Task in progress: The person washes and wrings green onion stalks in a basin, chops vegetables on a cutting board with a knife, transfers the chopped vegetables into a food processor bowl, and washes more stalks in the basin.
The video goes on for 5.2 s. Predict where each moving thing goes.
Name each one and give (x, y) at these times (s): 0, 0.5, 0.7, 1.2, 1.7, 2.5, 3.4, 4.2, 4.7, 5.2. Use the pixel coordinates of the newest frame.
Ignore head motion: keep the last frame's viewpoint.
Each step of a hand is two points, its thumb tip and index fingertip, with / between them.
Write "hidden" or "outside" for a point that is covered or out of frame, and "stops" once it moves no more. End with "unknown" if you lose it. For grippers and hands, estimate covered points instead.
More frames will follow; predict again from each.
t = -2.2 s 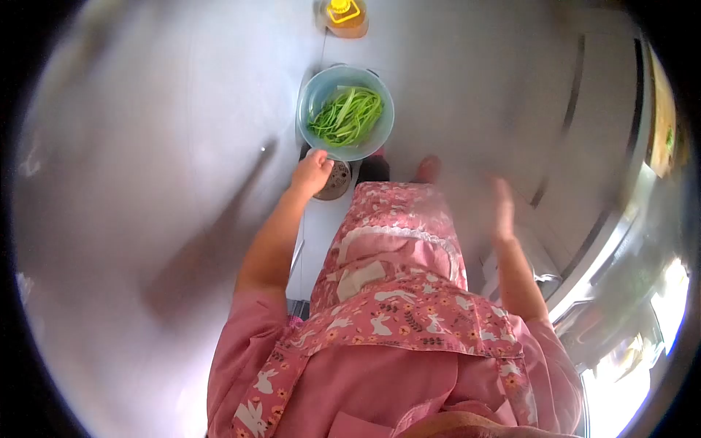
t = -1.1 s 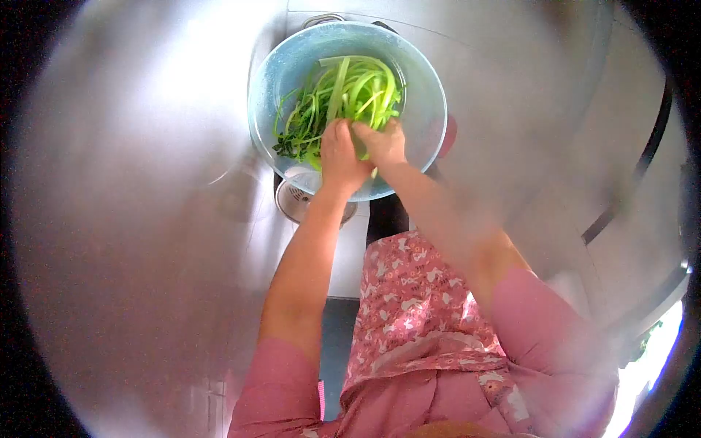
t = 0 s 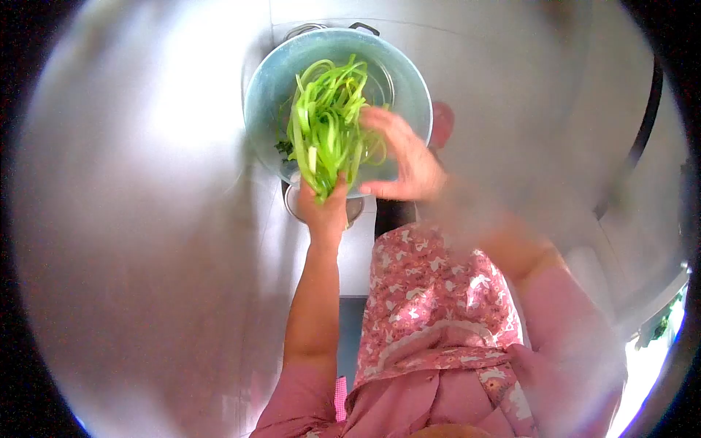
bunch of green stalks: (326, 140) (310, 179) (313, 196) (326, 205) (324, 168) (360, 188) (352, 178) (334, 214) (320, 214) (327, 263)
left hand: (340, 171)/(324, 159) (331, 188)/(299, 171) (336, 210)/(300, 179) (292, 201)/(272, 174) (351, 170)/(326, 144) (344, 179)/(311, 149) (336, 197)/(306, 167) (343, 198)/(317, 183) (329, 193)/(305, 176) (322, 240)/(296, 226)
right hand: (364, 185)/(361, 122) (330, 214)/(308, 153) (352, 242)/(302, 157) (329, 227)/(316, 183) (343, 196)/(332, 162) (341, 243)/(320, 231) (304, 214)/(311, 192) (339, 241)/(335, 206) (336, 228)/(332, 200) (345, 239)/(341, 212)

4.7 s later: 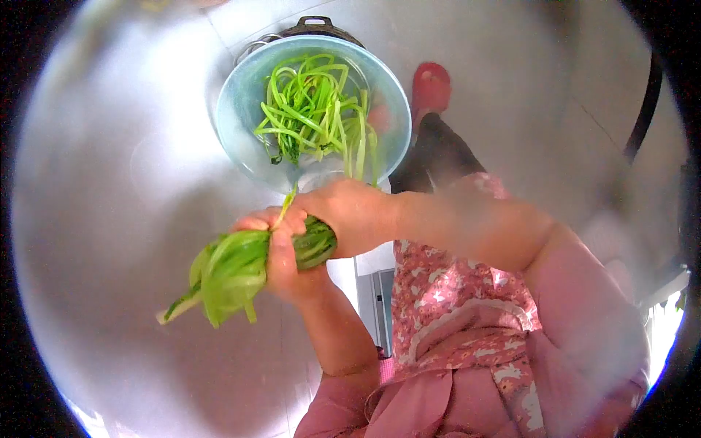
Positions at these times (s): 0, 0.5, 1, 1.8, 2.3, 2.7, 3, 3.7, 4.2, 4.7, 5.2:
bunch of green stalks: (263, 258) (282, 284) (287, 286) (293, 278) (294, 302) (300, 362) (312, 387) outside outside outside hidden
left hand: (287, 223)/(262, 214) (289, 269)/(266, 261) (268, 285)/(248, 278) (278, 288)/(252, 284) (275, 326)/(251, 325) (303, 419)/(272, 423) (324, 437)/outside outside outside unknown
right hand: (314, 246)/(302, 222) (333, 250)/(319, 228) (331, 226)/(325, 210) (333, 175)/(339, 166) (338, 168)/(341, 165) (336, 206)/(319, 199) (330, 254)/(341, 232) (380, 389)/(346, 352) outside unknown

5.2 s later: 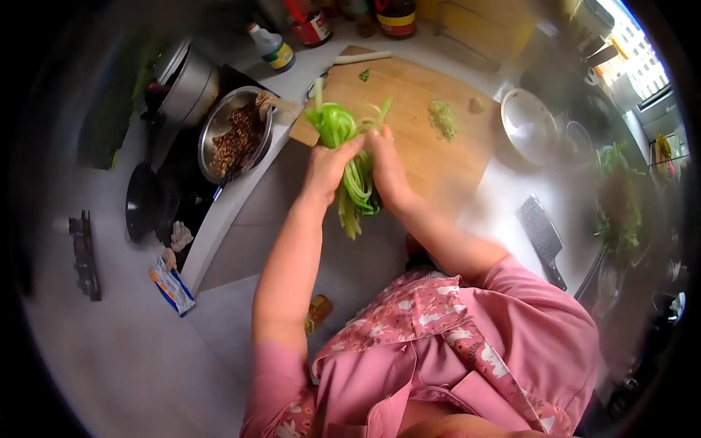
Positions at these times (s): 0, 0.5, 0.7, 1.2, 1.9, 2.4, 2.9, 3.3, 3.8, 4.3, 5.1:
bunch of green stalks: (348, 159) (369, 89) (362, 91) (370, 89) (373, 96) stops
left hand: (361, 137)/(355, 130) (382, 93)/(374, 80) (395, 98)/(376, 68) (395, 101)/(389, 71) (422, 152)/(434, 121) (457, 372)/(456, 360) (529, 423)/(522, 413) (566, 415)/(565, 407) (611, 380)/(612, 375) (626, 378)/(634, 363) (617, 392)/(621, 379)
right hand: (373, 134)/(369, 123) (379, 83)/(388, 85) (401, 109)/(417, 99) (390, 124)/(401, 109) (407, 229)/(415, 215) (449, 391)/(449, 377) (508, 428)/(506, 422) (547, 429)/(545, 426) (610, 402)/(611, 400) (629, 366)/(632, 358) (623, 377)/(624, 374)

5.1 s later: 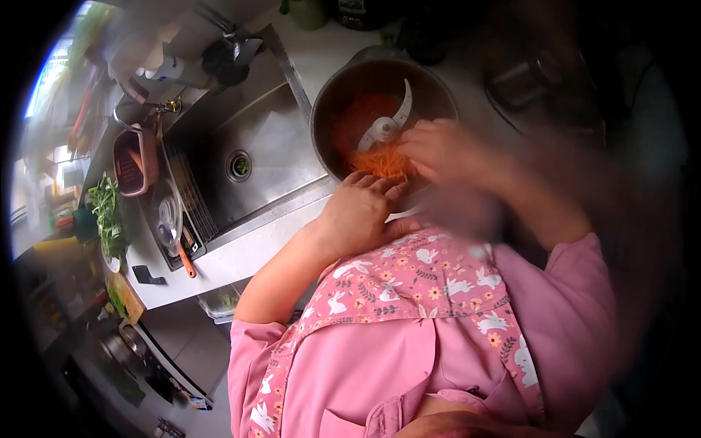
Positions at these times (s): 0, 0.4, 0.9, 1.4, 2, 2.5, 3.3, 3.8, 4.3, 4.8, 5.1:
steel food processor bowl with shredded carrot: (384, 131) (387, 134) (390, 134) (386, 130) (383, 135) (316, 183) (361, 190) (385, 135) (377, 247) hidden hidden
left hand: (415, 227)/(401, 184) (407, 211)/(381, 176) (389, 192)/(393, 185) (344, 177)/(311, 151) (341, 181)/(344, 176) (295, 249)/(294, 242) (309, 239)/(314, 225) (331, 167)/(333, 163) (322, 280)/(331, 266) (277, 391)/(278, 383) (244, 394)/(244, 387)
right hand: (416, 163)/(410, 153) (414, 177)/(437, 176) (435, 142)/(436, 136) (439, 126)/(437, 116) (455, 118)/(440, 110) (423, 131)/(409, 142) (460, 155)/(449, 155) (470, 91)/(461, 90) (388, 256)/(385, 254) (215, 392)/(216, 392) (183, 372)/(183, 370)

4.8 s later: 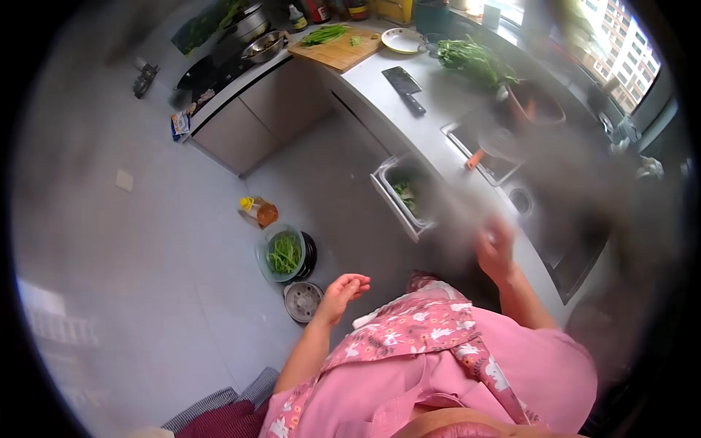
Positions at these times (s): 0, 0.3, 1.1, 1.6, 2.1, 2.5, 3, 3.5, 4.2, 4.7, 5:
bunch of green stalks: (324, 35) (324, 35) (324, 35) (324, 35) (328, 34) (328, 36) (326, 43) (323, 43) (324, 46) stops
cleaver: (403, 87) (403, 87) (403, 86) (387, 61) (350, 46) (355, 34) (357, 34) (346, 36) (342, 29) (331, 28) (335, 31)
left hand: (358, 282)/(366, 280) (310, 222)/(317, 222) (250, 143)/(251, 144) (285, 73)/(282, 70) (337, 39)/(334, 22) (338, 40)/(337, 28) (334, 46)/(337, 34) (329, 48)/(335, 35) (329, 48)/(330, 41) stops
right hand: (476, 222)/(475, 224) (376, 137)/(378, 137) (403, 98)/(412, 87) (388, 75)/(393, 65) (355, 51)/(358, 53) (360, 38)/(364, 39) (355, 40)/(359, 42) (343, 44)/(347, 42) (336, 38)/(341, 36) stops

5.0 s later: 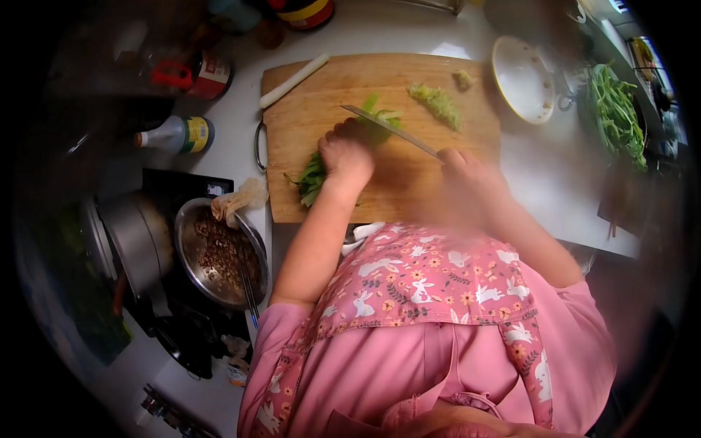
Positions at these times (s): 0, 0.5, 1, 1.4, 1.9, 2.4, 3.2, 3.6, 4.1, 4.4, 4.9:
bunch of green stalks: (342, 151) (343, 149) (341, 151) (349, 146) (354, 144) (356, 145) (364, 130) (355, 149) (371, 138) (365, 138) (344, 158)
cleaver: (392, 130) (388, 122) (355, 101) (359, 100) (364, 130) (356, 110) (339, 143) (340, 163) (348, 165) (333, 153) (319, 162)
left hand: (359, 143)/(352, 130) (362, 147)/(350, 132) (369, 154)/(351, 131) (368, 170)/(334, 135) (355, 159)/(350, 153) (372, 185)/(324, 140) (363, 179)/(340, 160) (360, 217)/(315, 161) (359, 192)/(336, 172) (343, 189)/(331, 174) (335, 201)/(303, 169)
right hand: (447, 172)/(450, 162) (438, 168)/(442, 157) (398, 135)/(406, 131) (414, 150)/(421, 143) (407, 177)/(418, 169) (403, 161)/(410, 153) (377, 185)/(389, 178) (394, 207)/(402, 197) (395, 208)/(404, 201) (374, 193)/(380, 182) (378, 200)/(382, 193)

